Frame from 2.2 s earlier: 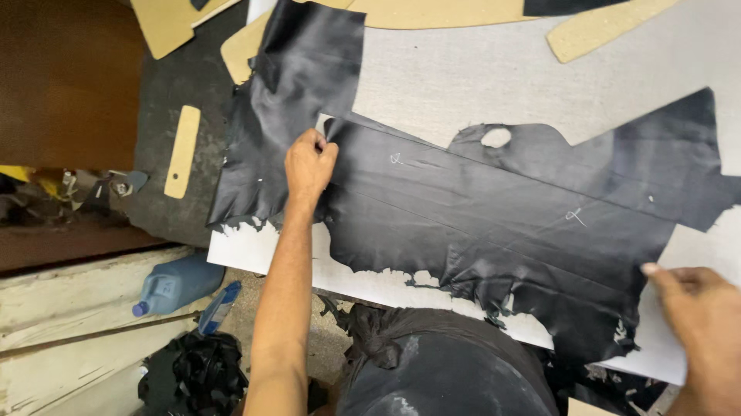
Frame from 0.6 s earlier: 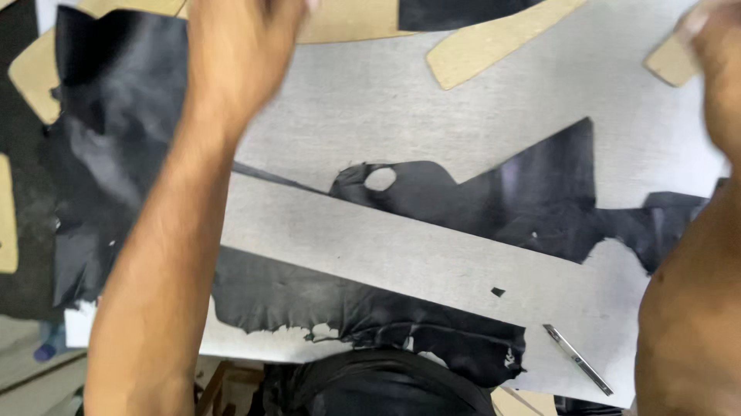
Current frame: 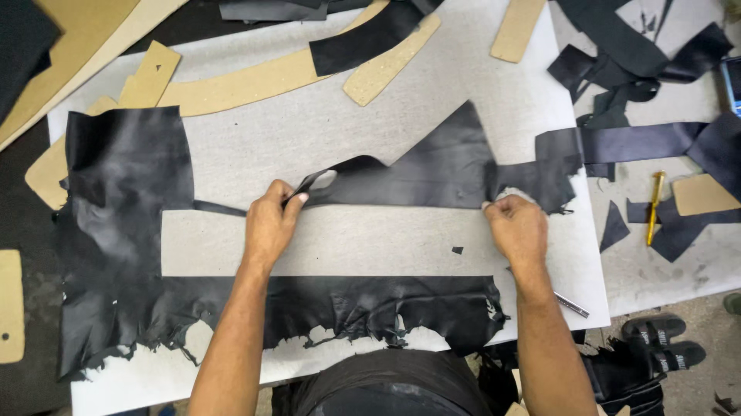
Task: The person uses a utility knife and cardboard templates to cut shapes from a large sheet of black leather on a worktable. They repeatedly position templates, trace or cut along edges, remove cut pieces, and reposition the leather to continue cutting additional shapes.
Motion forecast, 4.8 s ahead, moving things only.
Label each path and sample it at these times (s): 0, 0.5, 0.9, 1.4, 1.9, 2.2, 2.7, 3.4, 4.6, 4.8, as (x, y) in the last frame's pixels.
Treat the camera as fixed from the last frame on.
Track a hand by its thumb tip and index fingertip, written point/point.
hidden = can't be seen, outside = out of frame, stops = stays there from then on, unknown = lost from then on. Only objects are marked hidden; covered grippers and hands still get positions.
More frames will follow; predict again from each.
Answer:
large black leather sheet: (122, 248) (127, 234) (146, 219) (128, 254) (130, 271) stops
metal utility knife: (571, 305) (571, 305) (568, 297) hidden hidden hidden (457, 161) (350, 210) (459, 201) (469, 217)
short rectangular cardboard template: (705, 194) (705, 194) (705, 194) (641, 171) (588, 153) (561, 143) (368, 212) (365, 214) (378, 208) (385, 205)
left hand: (305, 196)/(292, 199) (250, 244)/(234, 232) (250, 249)/(234, 239) (248, 242)/(234, 229) (248, 243)/(231, 231) (298, 266)/(285, 251) (339, 259)/(329, 243) (412, 269)/(371, 227) (410, 258)/(390, 215) (393, 231)/(388, 214)
right hand: (485, 206)/(495, 211) (512, 238)/(518, 231) (570, 285)/(574, 271) unknown

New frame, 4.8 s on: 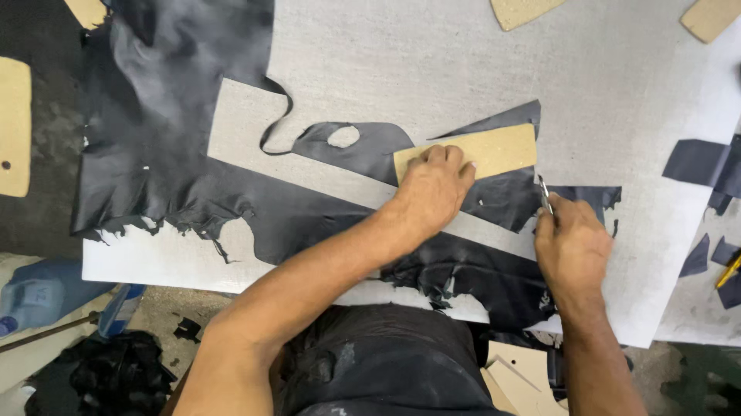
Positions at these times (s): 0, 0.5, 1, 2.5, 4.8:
large black leather sheet: (162, 133) (162, 133) (162, 133) (162, 133) (235, 133)
metal utility knife: (545, 196) (415, 184) (445, 197) (649, 33) hidden
short rectangular cardboard template: (469, 155) (482, 156) (478, 159) (391, 36) (391, 36)
left hand: (465, 186)/(464, 165) (474, 150)/(476, 149) (471, 153)/(473, 153) (514, 48)/(510, 41) (312, 244)/(294, 184)
right hand: (542, 207)/(549, 199) (404, 180)/(410, 174) (450, 207)/(434, 193) (632, 29)/(656, 12) unknown

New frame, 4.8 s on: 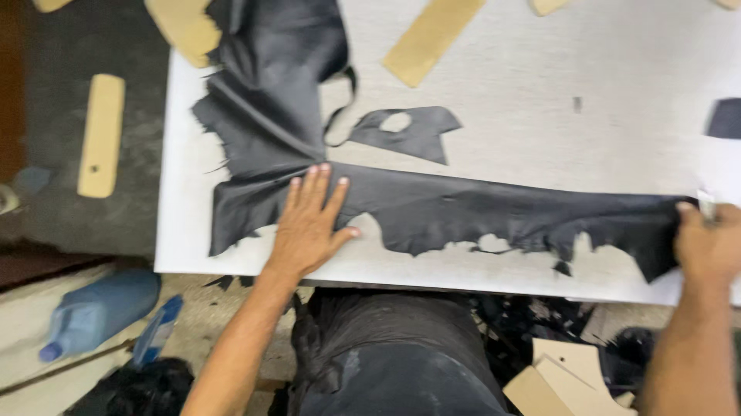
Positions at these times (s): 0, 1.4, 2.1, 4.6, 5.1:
metal utility knife: hidden (692, 213) (587, 260) hidden hidden
left hand: (362, 235)/(342, 179) (499, 250)/(498, 186) (463, 251)/(469, 199) outside outside

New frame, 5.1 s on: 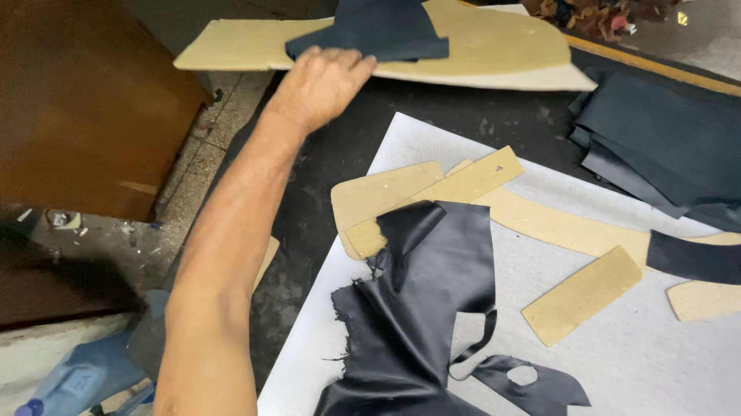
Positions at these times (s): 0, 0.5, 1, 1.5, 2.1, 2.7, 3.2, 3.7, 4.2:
long cardboard template with triangular hole: (446, 194) (446, 194) (433, 159) outside outside outside outside outside outside
stack of large cardboard patterns with dark leather piece: (382, 44) (285, 188) stops
left hand: (351, 82)/(365, 64) (385, 204)/(389, 183) (372, 203)/(370, 200) outside outside outside/(460, 399) outside/(475, 397) outside/(474, 396) outside/(469, 393)

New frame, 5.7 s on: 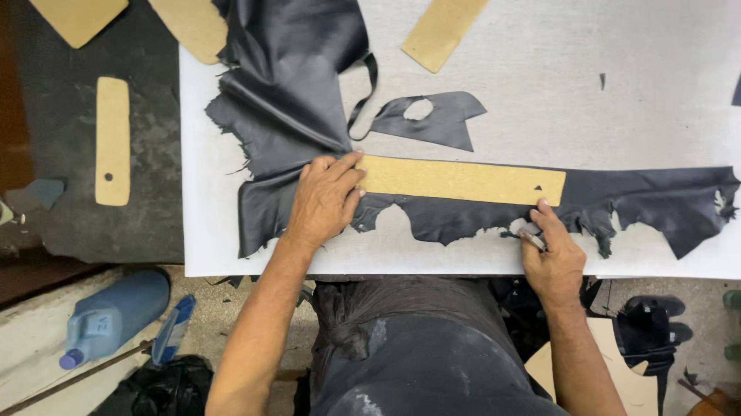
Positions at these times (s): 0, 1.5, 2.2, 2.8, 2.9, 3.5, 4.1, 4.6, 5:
metal utility knife: (531, 238) (544, 272) (389, 205) (468, 213) (477, 214) (558, 222) (568, 181) (703, 15) (674, 130)
long cardboard template with triangular hole: (460, 180) (463, 188) (498, 194) (499, 194) (497, 193) (463, 189) (529, 24) stops
long black leather strip: hidden hidden hidden hidden hidden hidden (546, 163) (608, 30) (670, 15)
left hand: (361, 193)/(363, 171) (495, 198)/(502, 195) (448, 178)/(455, 184) (430, 185)/(458, 181) (432, 185)/(453, 181) (370, 187)/(417, 170) (474, 192)/(482, 166) (475, 70)/(474, 72) (430, 44)/(420, 4)
right hand: (526, 232)/(538, 209) (533, 282)/(543, 273) (381, 208)/(387, 208) (405, 216)/(394, 204) (404, 218)/(391, 205) (588, 241)/(571, 220) (562, 181)/(566, 177) (679, 28)/(697, 11) unknown

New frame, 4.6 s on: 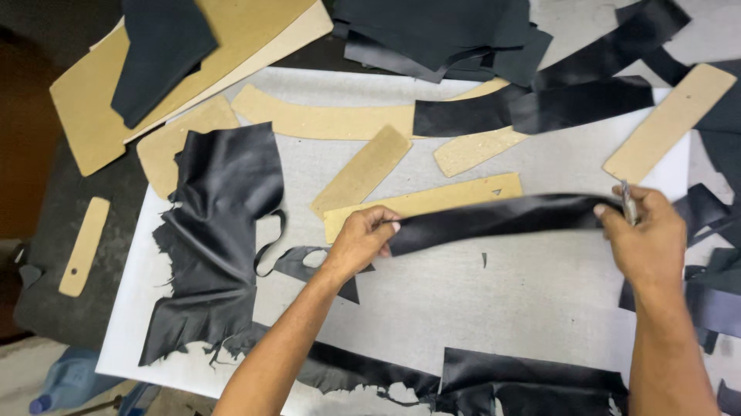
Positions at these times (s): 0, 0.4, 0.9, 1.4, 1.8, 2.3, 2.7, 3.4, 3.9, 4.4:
metal utility knife: (629, 203) (597, 313) outside (611, 360) (635, 352) (625, 377) (621, 359) (599, 367) (552, 362) (447, 357)
long black leather strip: (500, 218) (528, 225) (576, 236) stops
tapered cardboard template with round hole: (479, 149) (479, 149) (479, 149) (479, 149) (479, 149) (491, 155) (494, 300) (484, 340) (479, 330) (498, 334)
left hand: (398, 225)/(403, 223) (360, 200)/(351, 170) (413, 292)/(403, 269) (464, 362)/(457, 350) (440, 265)/(439, 243) (477, 173)/(465, 143) (424, 298)/(429, 261) (476, 379)/(485, 335) (514, 371)/(532, 339) (499, 323)/(499, 322)

